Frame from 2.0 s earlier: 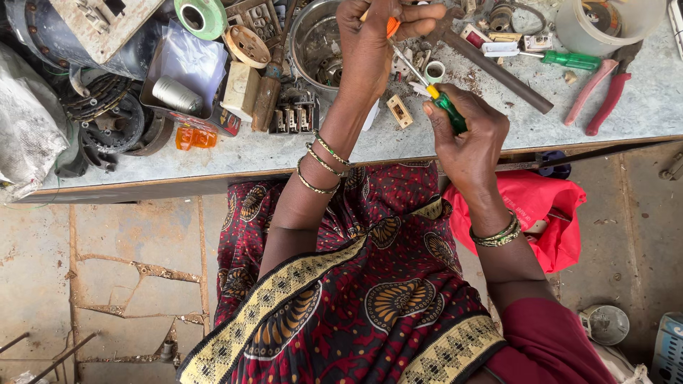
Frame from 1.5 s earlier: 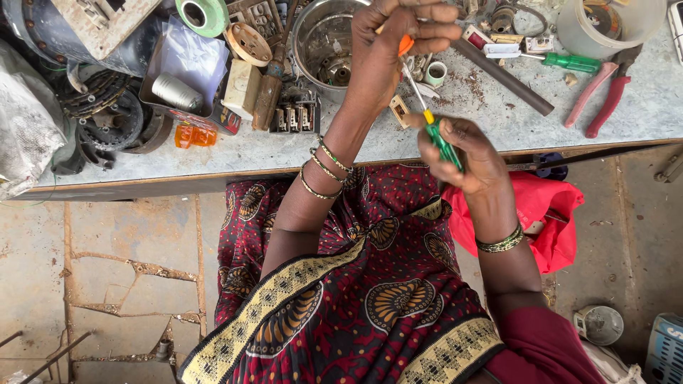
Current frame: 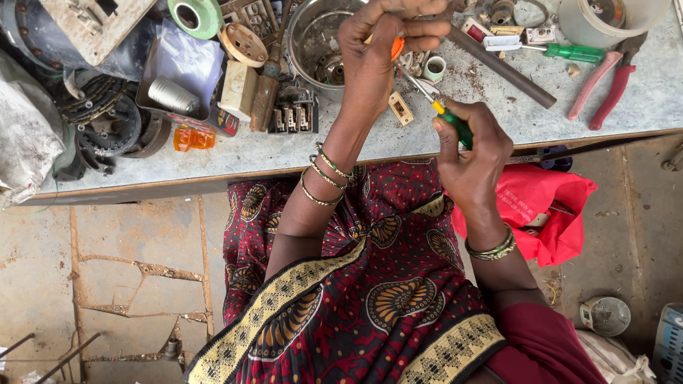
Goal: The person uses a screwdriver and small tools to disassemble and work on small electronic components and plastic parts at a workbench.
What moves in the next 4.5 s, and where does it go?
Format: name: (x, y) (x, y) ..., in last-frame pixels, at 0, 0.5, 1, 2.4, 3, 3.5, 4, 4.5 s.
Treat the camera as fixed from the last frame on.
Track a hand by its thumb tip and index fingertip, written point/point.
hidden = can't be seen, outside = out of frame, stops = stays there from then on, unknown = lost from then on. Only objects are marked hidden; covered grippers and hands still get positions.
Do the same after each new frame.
green screwdriver with yellow collar: (440, 110) (431, 124) (436, 123) (417, 144) (500, 125) (462, 139) (430, 149) (460, 136)
orange threaded plastic part: (396, 47) (400, 62) (405, 60) (407, 68) (389, 52) (408, 66) (416, 75) (406, 82)
left hand: (393, 12)/(421, 8) (402, 26)/(431, 17) (409, 23)/(439, 17) (412, 31)/(439, 26) (393, 23)/(412, 0) (421, 43)/(440, 16) (433, 55)/(452, 25) (419, 53)/(434, 34)
right hand: (440, 119)/(448, 109) (426, 134)/(424, 131) (441, 127)/(439, 117) (432, 144)/(407, 157) (509, 137)/(492, 125) (466, 145)/(451, 134) (430, 166)/(427, 153) (457, 151)/(452, 141)

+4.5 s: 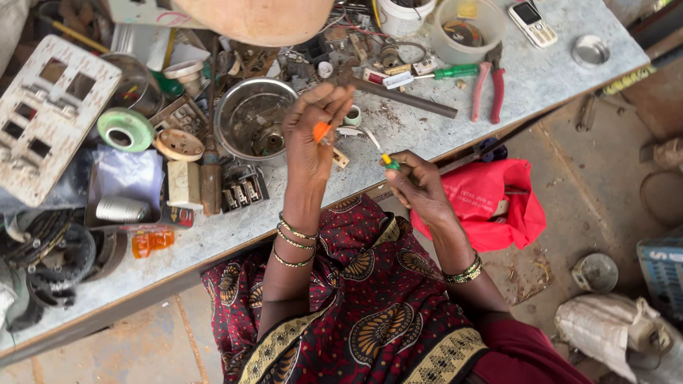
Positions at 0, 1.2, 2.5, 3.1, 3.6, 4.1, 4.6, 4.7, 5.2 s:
green screwdriver with yellow collar: (386, 159) (384, 178) (388, 176) (391, 179) (382, 180) (376, 174) (374, 181) (370, 183) (371, 193)
orange threaded plastic part: (321, 131) (332, 130) (348, 119) (342, 128) (340, 131) (331, 136) (331, 140) (328, 143) (331, 148)
left hand: (323, 106)/(328, 89) (333, 106)/(341, 91) (346, 95)/(361, 76) (339, 106)/(352, 87) (328, 109)/(347, 93) (314, 113)/(339, 106) (317, 119)/(338, 112) (314, 121)/(335, 117) (320, 128)/(338, 121)
right hand: (388, 172)/(382, 165) (395, 183)/(375, 180) (402, 174)/(380, 179) (410, 180)/(382, 182) (390, 186)/(380, 176) (372, 184)/(372, 164) (377, 184)/(374, 177) (372, 189)/(374, 176) (386, 188)/(369, 212)

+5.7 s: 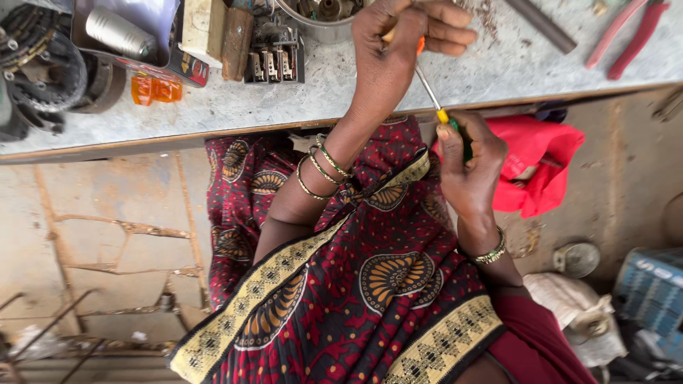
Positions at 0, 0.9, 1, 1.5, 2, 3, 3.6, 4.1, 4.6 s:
green screwdriver with yellow collar: (443, 117) (432, 128) (436, 130) (428, 129) (428, 131) (428, 127) (417, 135) (425, 141) (419, 135)
orange threaded plastic part: (419, 45) (413, 56) (415, 59) (417, 60) (408, 66) (405, 67) (406, 69) (403, 68) (400, 68)
left hand: (414, 9)/(449, 7) (408, 13)/(442, 16) (413, 18)/(450, 17) (412, 21)/(446, 18) (410, 29)/(444, 24) (405, 30)/(442, 24) (403, 26)/(436, 25) (404, 30)/(438, 30) (396, 27)/(428, 31)
right hand: (443, 123)/(444, 120) (444, 133)/(428, 131) (452, 134)/(432, 129) (431, 134)/(413, 134) (445, 134)/(420, 133) (439, 130)/(423, 130) (413, 142)/(406, 140) (448, 146)/(418, 131) (425, 148)/(409, 131)

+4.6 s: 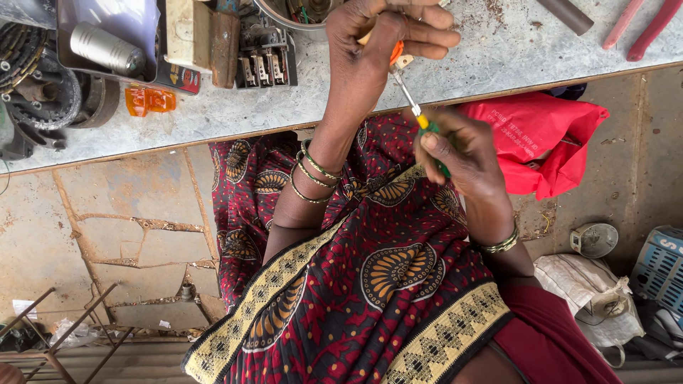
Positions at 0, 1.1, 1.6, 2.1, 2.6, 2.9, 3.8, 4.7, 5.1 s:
green screwdriver with yellow collar: (423, 123) (434, 112) (432, 112) (514, 107) (452, 92) (448, 103) (438, 142) (441, 133) (458, 122)
orange threaded plastic part: (396, 51) (395, 54) (398, 53) (384, 44) (394, 54) (383, 54) (386, 64) (386, 62) (383, 75)
left hand: (389, 5)/(424, 7) (392, 12)/(429, 8) (396, 10)/(433, 6) (388, 9)/(399, 3) (397, 20)/(426, 10) (389, 15)/(418, 5) (407, 37)/(432, 0) (382, 23)/(419, 16) (389, 35)/(419, 20)
right hand: (429, 137)/(412, 118) (426, 122)/(447, 110) (436, 119)/(437, 100) (471, 110)/(479, 104) (418, 81)/(425, 83) (434, 123)/(442, 72) (459, 152)/(422, 134) (445, 153)/(443, 119) (454, 129)/(459, 103)

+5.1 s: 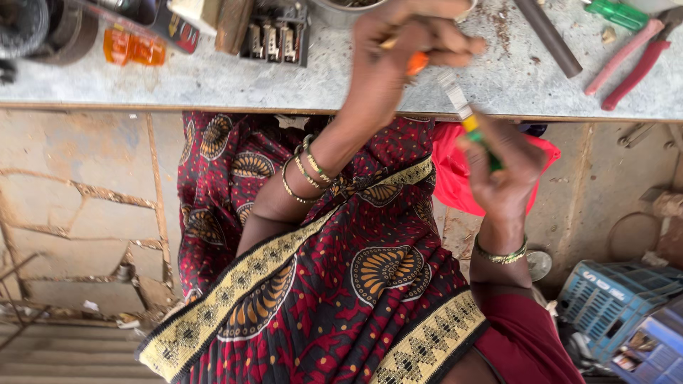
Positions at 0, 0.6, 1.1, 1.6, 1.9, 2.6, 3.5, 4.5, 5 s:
green screwdriver with yellow collar: (471, 126) (423, 52) (535, 29) (550, 47) (533, 50) hidden (510, 43) (485, 77) (486, 76)
orange threaded plastic part: (416, 63) hidden hidden (402, 21) stops
beige rectangular switch housing: hidden (402, 43) (519, 9) (501, 27) stops
left hand: (427, 23)/(463, 13) (362, 118)/(374, 66) (423, 44)/outside (426, 116)/(435, 85) (420, 131)/(424, 109) (244, 210)/(245, 212) (249, 236)/(249, 257) (267, 208)/(259, 223) (228, 221)/(227, 242)
right hand: (465, 132)/(477, 107) (409, 59)/(426, 53) (506, 23)/(516, 31) (535, 31)/(534, 25) (526, 26)/(527, 17) outside (524, 51)/(528, 36) (497, 73)/(505, 63) (501, 69)/(507, 62)

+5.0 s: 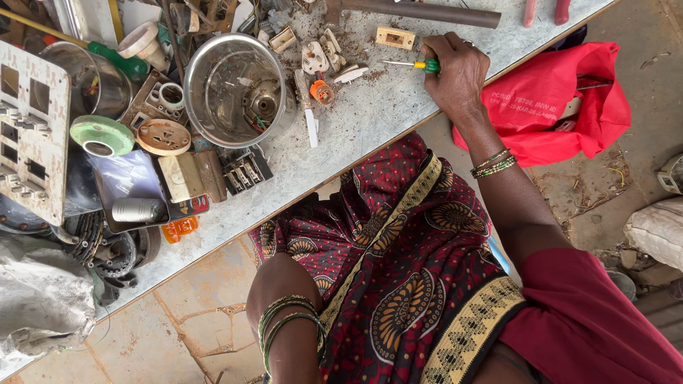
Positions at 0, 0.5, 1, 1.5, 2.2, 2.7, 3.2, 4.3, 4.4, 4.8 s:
green screwdriver with yellow collar: (420, 65) (417, 61) hidden hidden (390, 109) (449, 66) (431, 77) (443, 79) (461, 93) (428, 132)
dirty gray-brown electrical component: hidden hidden hidden hidden (352, 74) (352, 93) (367, 95) (369, 104) (363, 104) (355, 123)
left hand: (280, 298)/(289, 313) (287, 293)/(291, 307) (290, 280)/(288, 285) (307, 152)/(308, 133) (331, 84)/(343, 52) (315, 95)/(357, 70) (326, 95)/(367, 67) (352, 99)/(360, 86) (350, 102)/(353, 83) (339, 121)/(352, 105)
right hand: (430, 50)/(430, 43) (427, 51)/(424, 41) outside unknown

